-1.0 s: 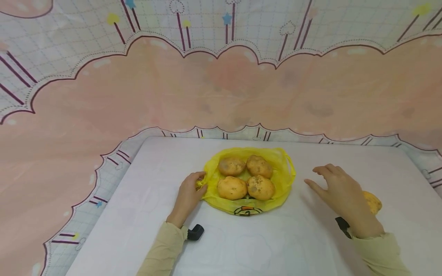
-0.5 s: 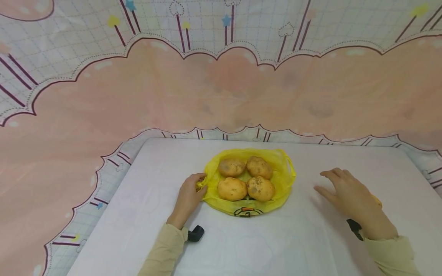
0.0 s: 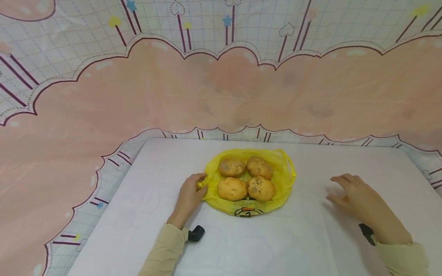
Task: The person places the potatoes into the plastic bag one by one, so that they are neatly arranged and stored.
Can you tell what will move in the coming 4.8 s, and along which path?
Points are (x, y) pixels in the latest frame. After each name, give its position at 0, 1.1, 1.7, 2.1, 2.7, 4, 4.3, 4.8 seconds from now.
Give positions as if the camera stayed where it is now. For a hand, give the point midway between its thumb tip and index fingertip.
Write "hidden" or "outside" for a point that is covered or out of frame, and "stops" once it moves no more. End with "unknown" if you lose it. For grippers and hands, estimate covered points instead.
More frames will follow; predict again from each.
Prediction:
yellow potato: hidden (356, 203) (356, 202) (354, 198) (343, 189) (314, 178) (308, 176) (303, 174)
right hand: (324, 189) (337, 201) (336, 201) (335, 197) (324, 187) (296, 176) (291, 175) (286, 173)

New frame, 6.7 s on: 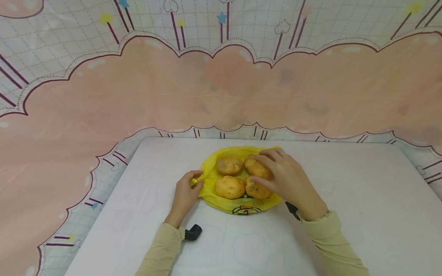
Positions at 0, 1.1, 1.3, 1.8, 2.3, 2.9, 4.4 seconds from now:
yellow potato: (261, 170) (246, 170) (244, 170) (242, 168) (240, 167) (240, 167) (245, 168)
right hand: (246, 170) (232, 171) (230, 170) (228, 167) (227, 166) (228, 167) (246, 168)

